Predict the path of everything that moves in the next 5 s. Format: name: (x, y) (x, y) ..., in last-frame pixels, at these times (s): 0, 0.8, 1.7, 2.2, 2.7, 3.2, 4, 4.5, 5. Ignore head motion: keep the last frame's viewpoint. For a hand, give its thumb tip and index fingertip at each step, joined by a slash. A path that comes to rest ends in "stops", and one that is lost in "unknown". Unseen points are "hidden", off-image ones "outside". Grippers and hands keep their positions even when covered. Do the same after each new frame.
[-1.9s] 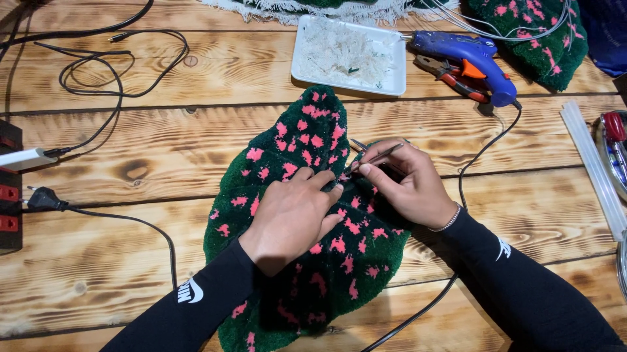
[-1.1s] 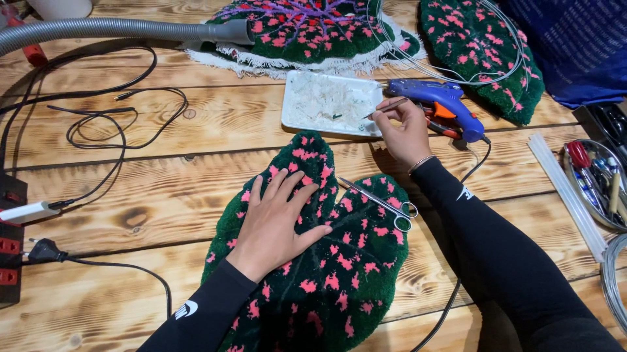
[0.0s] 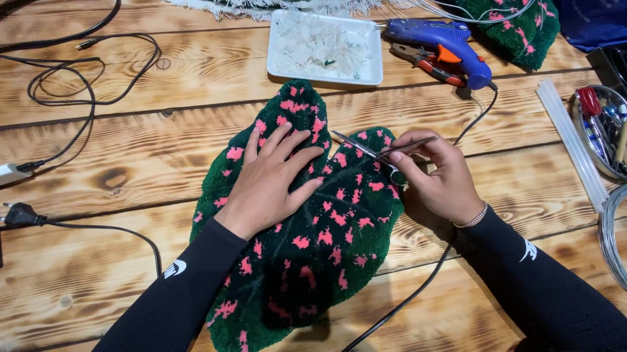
metal tweezers: (408, 146) (379, 183) (374, 186) (375, 185) (393, 170) (397, 170) (382, 184) (391, 176) (383, 182)
left hand: (319, 185)/(319, 150) (330, 213)/(346, 202) (328, 210)/(343, 194) (328, 211)/(341, 193) (328, 210)/(341, 194) (325, 218)/(361, 191) (327, 216)/(354, 192) stops
right hand: (395, 158)/(396, 145) (369, 194)/(368, 184) (365, 197)/(365, 187) (366, 196)/(364, 189) (380, 179)/(380, 172) (386, 180)/(387, 170) (377, 196)/(376, 185) (381, 187)/(383, 177) (377, 194)/(376, 182)

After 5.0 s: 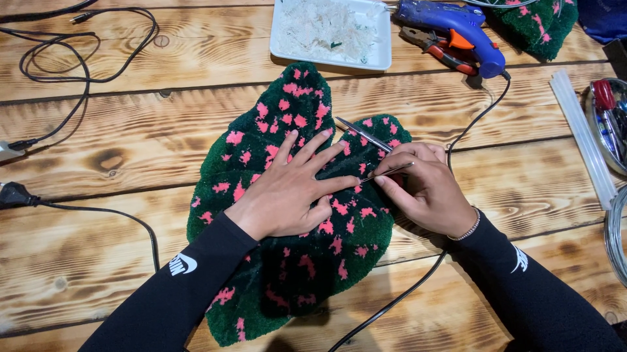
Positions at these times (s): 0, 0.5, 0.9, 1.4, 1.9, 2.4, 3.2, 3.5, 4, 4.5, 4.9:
metal tweezers: (387, 173) (400, 160) (390, 170) (388, 164) (385, 154) (370, 144) (365, 144) (366, 144) (366, 147) (365, 146) (356, 133)
silver scissors: (376, 142) (376, 142) (376, 142) (376, 142) (376, 142) (382, 146) (418, 191) stops
left hand: (327, 205)/(356, 182) (327, 205)/(357, 182) (326, 205)/(357, 182) (347, 186)/(353, 161) (372, 173)/(370, 163) (370, 169)/(358, 168) (368, 168)/(356, 167) (368, 170)/(356, 168) (369, 170)/(357, 168) (367, 170)/(356, 168) (364, 156)/(353, 155)
right hand: (380, 185)/(380, 173) (386, 171)/(387, 163) (380, 182)/(380, 172) (379, 179)/(380, 168) (379, 176)/(379, 163) (405, 172)/(401, 147) (452, 223)/(459, 203) (449, 221)/(463, 205) (446, 225)/(453, 205) (448, 223)/(452, 202) (455, 223)/(463, 206)

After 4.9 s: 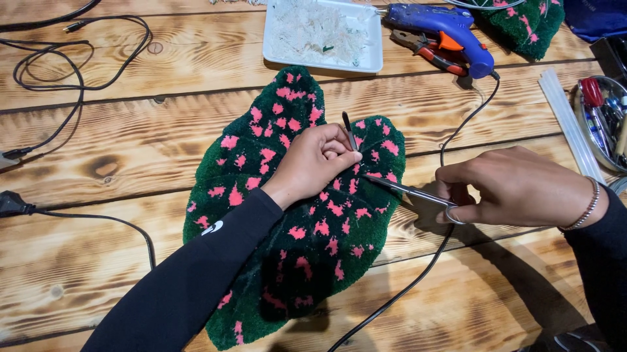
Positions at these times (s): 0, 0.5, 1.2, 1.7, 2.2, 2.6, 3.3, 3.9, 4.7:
metal tweezers: (351, 135) (343, 131) (372, 135) (389, 147) (399, 138) (397, 145) (388, 158) stops
silver scissors: (411, 192) (414, 182) (380, 142) stops
left hand: (359, 158)/(348, 157) (352, 150)/(351, 143) (363, 151)/(365, 142) (371, 165)/(371, 147) (366, 171)/(361, 154) (361, 169)/(355, 165) (351, 170)/(346, 159) (356, 179)/(354, 160) (355, 179)/(356, 159)
right hand: (449, 221)/(457, 204) (447, 212)/(458, 196) (391, 160)/(388, 134) (386, 158)/(384, 146) (398, 146)/(399, 134) (391, 153)/(394, 143) (383, 170)/(386, 159) stops

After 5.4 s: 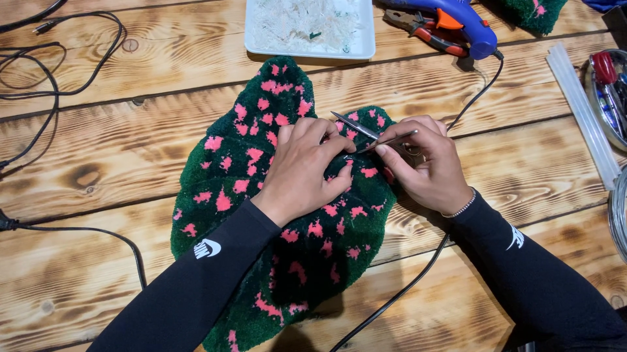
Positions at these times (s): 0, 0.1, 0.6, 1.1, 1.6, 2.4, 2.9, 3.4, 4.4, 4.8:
metal tweezers: (388, 142) (385, 143) (385, 146) (398, 140) (397, 139) (407, 133) (408, 133) (408, 127) (410, 122) (400, 127)
left hand: (349, 171)/(349, 151) (349, 171)/(349, 151) (348, 172)/(349, 151) (349, 172)/(348, 149) (346, 168)/(349, 148) (358, 154)/(355, 149) (348, 163)/(343, 162) (338, 99)/(331, 101) (357, 132)/(352, 118) (348, 137)/(342, 123)
right hand: (380, 152)/(384, 141) (380, 152)/(383, 142) (379, 157)/(382, 145) (387, 151)/(390, 139) (386, 149)/(389, 137) (395, 141)/(403, 129) (395, 141)/(403, 129) (396, 136)/(401, 123) (396, 132)/(403, 116) (386, 143)/(390, 126)

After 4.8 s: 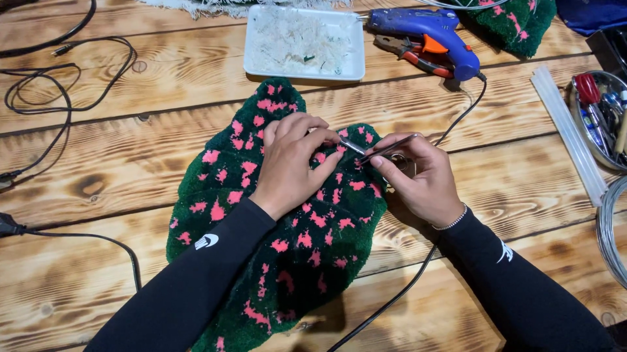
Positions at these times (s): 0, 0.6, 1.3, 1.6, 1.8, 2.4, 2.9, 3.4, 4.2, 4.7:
metal tweezers: (388, 149) (374, 163) stops
left hand: (339, 157)/(334, 144) (338, 169)/(321, 149) stops
right hand: (375, 163)/(379, 147) (363, 175)/(364, 162) stops

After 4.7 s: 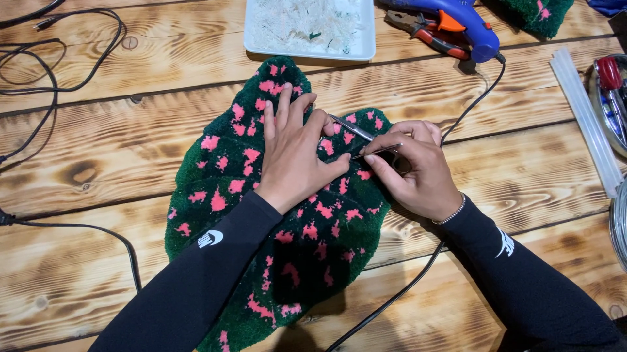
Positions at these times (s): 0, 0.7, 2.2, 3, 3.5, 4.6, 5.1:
metal tweezers: (378, 151) (376, 142) (352, 123) (326, 114) (357, 126) (384, 156) (382, 153)
silver scissors: (363, 134) (363, 134) (399, 176) (408, 166) (385, 146) (369, 143) (369, 143)
left hand: (345, 160)/(325, 136) (356, 159)/(362, 142) (351, 152)/(349, 150) (338, 139)/(337, 123) (347, 149)/(355, 136) (346, 156)/(341, 149) (347, 165)/(348, 150)
right hand: (368, 161)/(371, 152) (367, 158)/(369, 143) (431, 206)/(436, 192) (432, 200)/(441, 184) (397, 158)/(401, 131) (374, 169)/(374, 157) (374, 166)/(373, 156)

